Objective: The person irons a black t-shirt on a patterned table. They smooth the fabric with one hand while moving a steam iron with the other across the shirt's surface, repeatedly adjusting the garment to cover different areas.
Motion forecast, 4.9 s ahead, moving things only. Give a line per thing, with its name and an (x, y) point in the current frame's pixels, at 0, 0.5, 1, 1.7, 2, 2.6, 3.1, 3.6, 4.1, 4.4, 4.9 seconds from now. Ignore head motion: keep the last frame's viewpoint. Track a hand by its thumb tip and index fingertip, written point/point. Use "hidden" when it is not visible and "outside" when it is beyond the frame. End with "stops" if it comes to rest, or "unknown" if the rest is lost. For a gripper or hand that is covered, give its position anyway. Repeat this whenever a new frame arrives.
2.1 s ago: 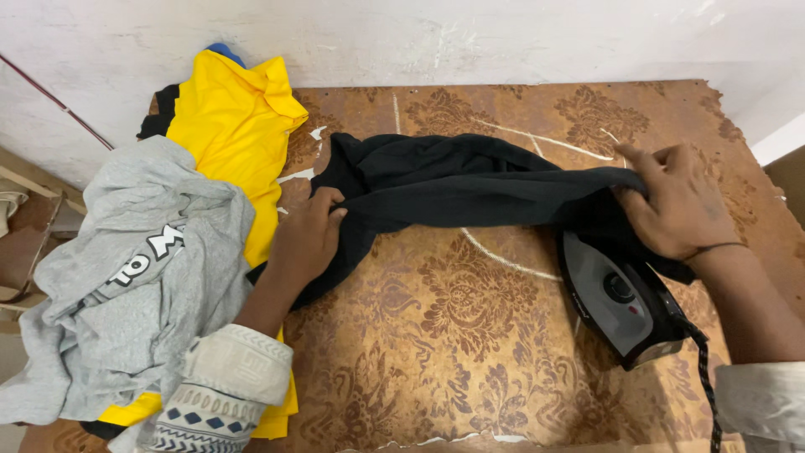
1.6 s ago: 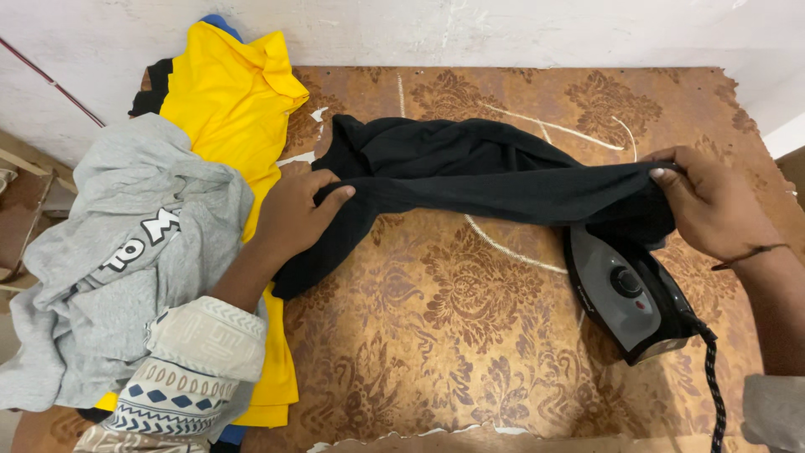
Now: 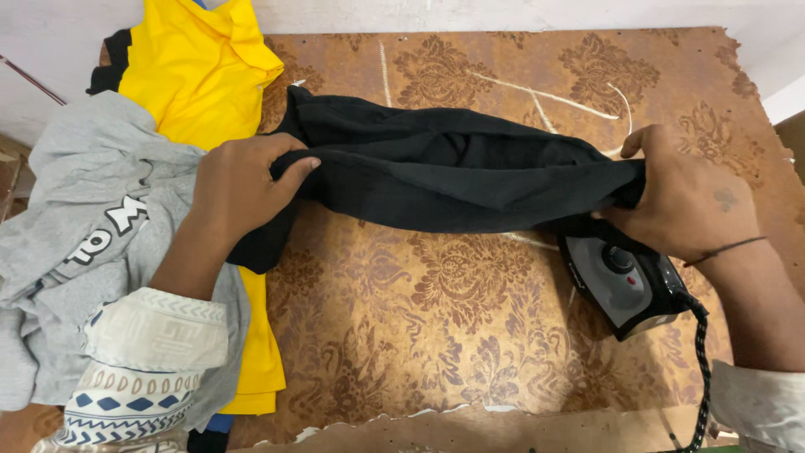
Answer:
black t-shirt: (453, 174) (466, 141) (520, 36) (461, 159) (466, 159) (485, 184) (482, 199) (483, 217) stops
black and grey iron: (621, 274) (621, 274) (621, 274) (621, 274) (664, 302) (783, 217) (563, 219) (613, 232) (644, 228) (519, 191) (596, 193)
left hand: (316, 161)/(303, 152) (296, 129)/(296, 95) (233, 76)/(239, 14) (423, 254)/(433, 208) (495, 288)/(517, 240) (564, 318)/(562, 260) (387, 232)/(357, 183) (350, 193)/(322, 149) (351, 147)/(332, 107) (374, 100)/(358, 80) (401, 155)/(383, 110)
right hand: (611, 214)/(645, 153) (642, 130)/(645, 123) (689, 145)/(681, 124) (636, 266)/(689, 215) (684, 316)/(717, 254) (767, 276)/(772, 237) (571, 226)/(564, 189) (633, 245)/(637, 213) (664, 240)/(666, 213) (535, 203)/(546, 152) (617, 211)/(635, 172)

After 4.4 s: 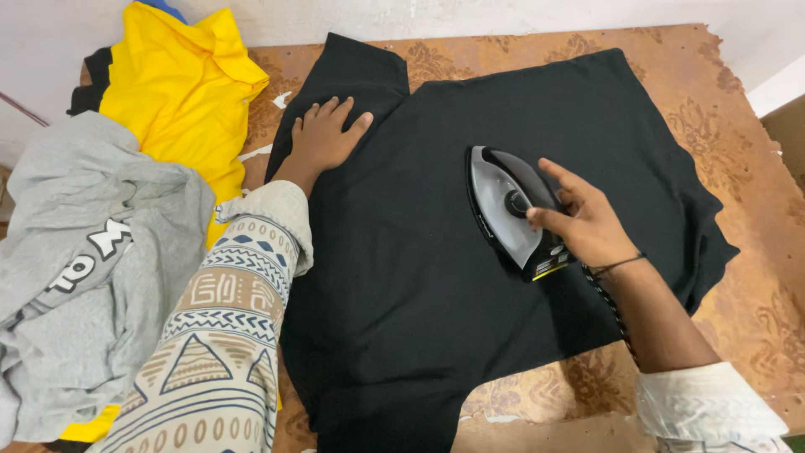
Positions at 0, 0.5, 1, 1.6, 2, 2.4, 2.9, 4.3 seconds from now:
black and grey iron: (517, 210) (596, 211) (690, 225) (580, 194) (361, 130) (357, 99) (324, 112) (334, 96)
left hand: (366, 118)/(349, 99) (396, 172)/(376, 128) (425, 277)/(409, 219) (342, 181)/(314, 142) (334, 180)/(301, 141) (330, 184)/(297, 146) (326, 182)/(275, 143) (310, 177)/(288, 143)
right hand: (532, 216)/(540, 164) (614, 220)/(629, 181) (708, 225)/(721, 196) (611, 202)/(625, 154) (379, 126)/(381, 90) (368, 93)/(368, 67) (332, 101)/(338, 66) (340, 86)/(354, 54)

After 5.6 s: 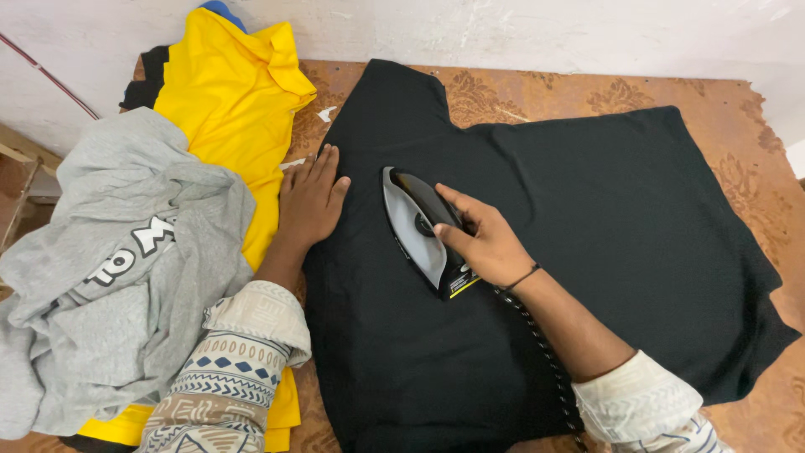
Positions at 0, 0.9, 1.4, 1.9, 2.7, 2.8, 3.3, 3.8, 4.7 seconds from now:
black and grey iron: (426, 230) (525, 210) (545, 209) (565, 209) (640, 192) (650, 192) (691, 211) (534, 274) (636, 269)
left hand: (345, 181)/(334, 150) (366, 196)/(342, 154) (394, 211)/(361, 167) (382, 207)/(354, 161) (376, 203)/(352, 159) (376, 203)/(353, 159) (377, 203)/(352, 159) (377, 212)/(350, 176) (375, 209)/(356, 167)
right hand: (439, 231)/(440, 188) (536, 197)/(546, 171) (558, 201)/(567, 173) (580, 197)/(587, 170) (656, 177)/(667, 159) (664, 179)/(677, 161) (708, 190)/(722, 173) (552, 282)/(558, 240) (649, 268)/(664, 237)

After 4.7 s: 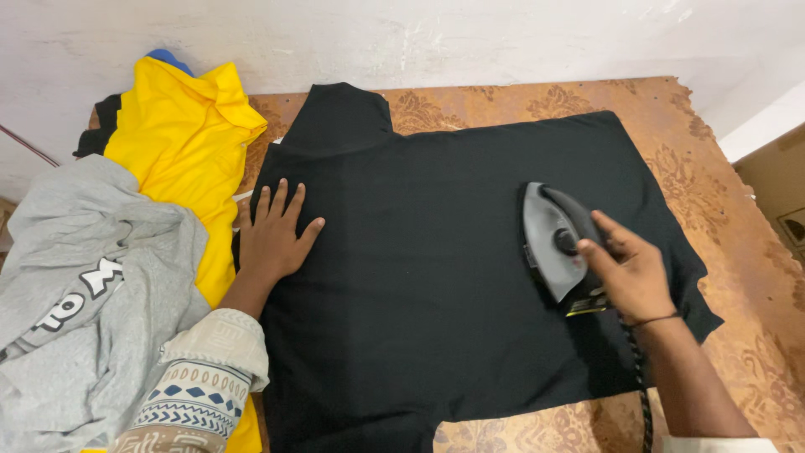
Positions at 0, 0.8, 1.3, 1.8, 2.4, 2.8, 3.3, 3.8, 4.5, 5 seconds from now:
black and grey iron: (565, 248) (553, 260) (581, 245) (476, 259) (470, 222) (380, 235) (424, 262) (380, 270) (354, 274) (301, 271)
left hand: (320, 221)/(298, 184) (322, 228)/(299, 190) (323, 226)/(298, 190) (429, 281)/(434, 253) (503, 215)/(486, 200) (398, 218)/(387, 212) (450, 260)/(432, 234) (397, 265)/(379, 242) (372, 265)/(353, 241) (309, 256)/(296, 237)
right hand: (582, 246)/(594, 215) (571, 263)/(580, 229) (602, 240)/(612, 213) (580, 208)/(590, 184) stops

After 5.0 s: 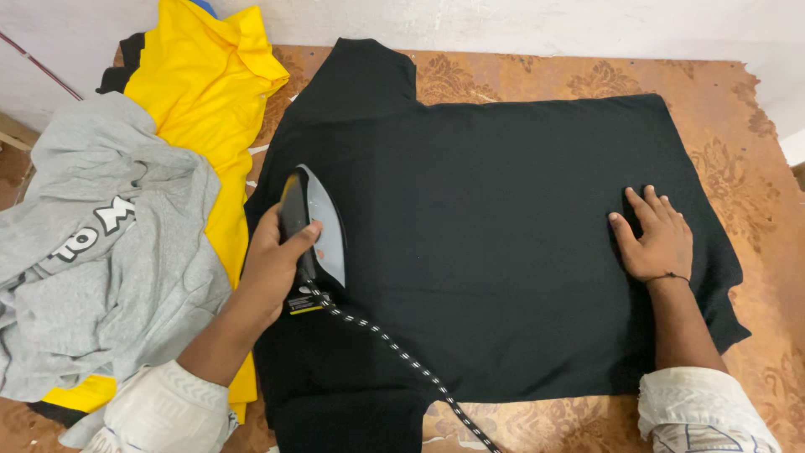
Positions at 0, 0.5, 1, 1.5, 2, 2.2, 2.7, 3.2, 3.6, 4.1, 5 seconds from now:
black and grey iron: (308, 237) (405, 206) (336, 181) (338, 230) (362, 237) (394, 264) (383, 243) (410, 235) (308, 217) (403, 212) (501, 194)
left hand: (318, 223)/(308, 201) (420, 193)/(406, 168) (345, 153)/(333, 148) (352, 210)/(338, 188) (371, 221)/(360, 193) (408, 260)/(389, 225) (399, 226)/(386, 200) (425, 228)/(400, 194) (312, 202)/(305, 184) (393, 192)/(396, 181) (335, 204)/(316, 160)
right hand: (614, 216)/(630, 189) (616, 217)/(633, 188) (612, 216)/(628, 188) (616, 220)/(634, 190) (618, 219)/(638, 190) (618, 221)/(639, 190) (616, 220)/(638, 189) (617, 216)/(640, 186) (623, 216)/(647, 198) (501, 228)/(500, 214) (507, 179)/(514, 149)

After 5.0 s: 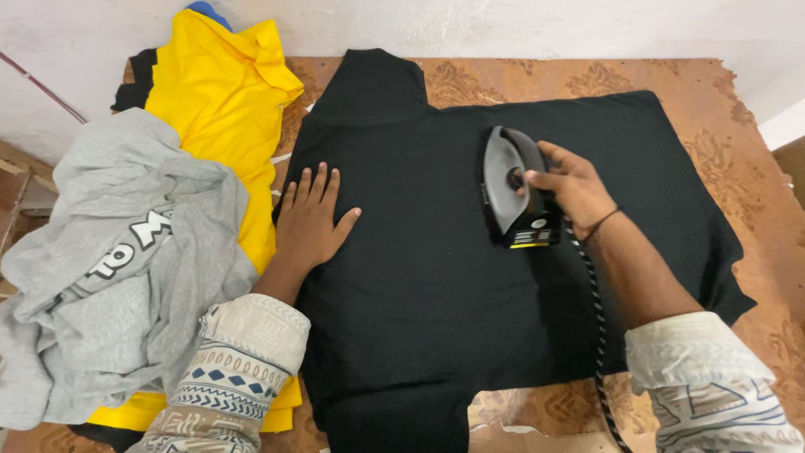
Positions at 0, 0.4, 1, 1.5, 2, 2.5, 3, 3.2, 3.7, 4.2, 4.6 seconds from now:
black and grey iron: (519, 186) (535, 248) (668, 204) (693, 241) (530, 272) (589, 232) (511, 254) (571, 218) (481, 252) (638, 171) (520, 200)
left hand: (354, 210)/(330, 169) (353, 210)/(331, 168) (345, 205)/(330, 169) (347, 205)/(333, 168) (348, 204)/(336, 170) (353, 207)/(336, 170) (369, 194)/(328, 170) stops
right hand: (526, 171)/(527, 142) (557, 244)/(556, 204) (695, 191)/(693, 166) (717, 226)/(716, 206) (549, 278)/(546, 237) (601, 218)/(607, 189) (521, 246)/(521, 211) (583, 203)/(591, 176) (488, 238)/(485, 203) (657, 138)/(661, 131) (533, 181)/(530, 155)

